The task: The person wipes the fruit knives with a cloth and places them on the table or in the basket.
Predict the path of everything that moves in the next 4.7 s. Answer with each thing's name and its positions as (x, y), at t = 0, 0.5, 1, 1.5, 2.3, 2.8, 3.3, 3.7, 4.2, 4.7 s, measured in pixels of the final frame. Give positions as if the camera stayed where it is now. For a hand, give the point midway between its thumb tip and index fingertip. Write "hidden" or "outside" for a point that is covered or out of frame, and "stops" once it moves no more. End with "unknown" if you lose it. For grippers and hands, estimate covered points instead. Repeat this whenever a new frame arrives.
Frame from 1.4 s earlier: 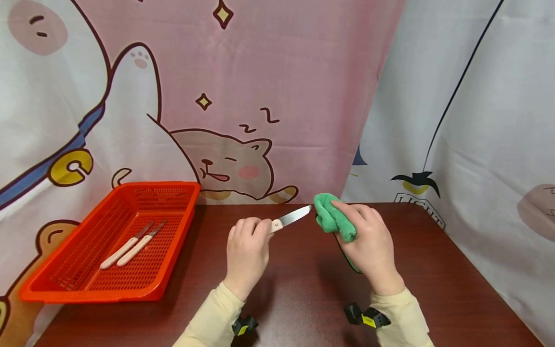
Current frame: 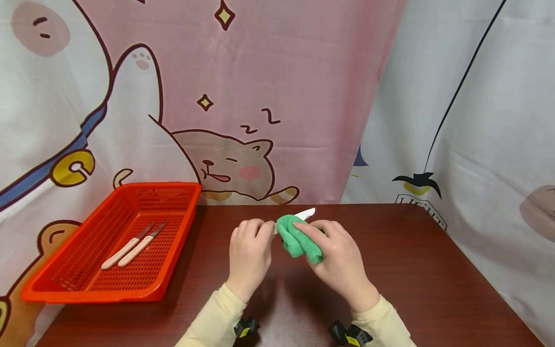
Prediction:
green cloth: (298, 239) (305, 233) (319, 225) (330, 221) (335, 220) (309, 231) (300, 238) (298, 238) (307, 232) (323, 224)
right hand: (310, 236) (317, 232) (328, 226) (336, 221) (343, 219) (321, 231) (310, 236) (309, 235) (320, 230) (331, 224)

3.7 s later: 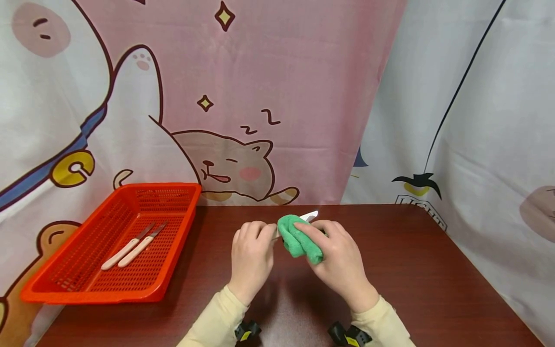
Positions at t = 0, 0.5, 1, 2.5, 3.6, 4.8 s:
fruit knife with cream handle: (282, 228) (282, 228) (281, 227) (241, 216) (160, 191) (150, 234)
green cloth: (298, 239) (307, 232) (323, 224) (333, 233) (356, 239) (348, 243)
left hand: (282, 232) (282, 231) (281, 231) (242, 222) (164, 198) (164, 231)
right hand: (309, 236) (320, 231) (331, 225) (341, 232) (364, 237) (354, 239)

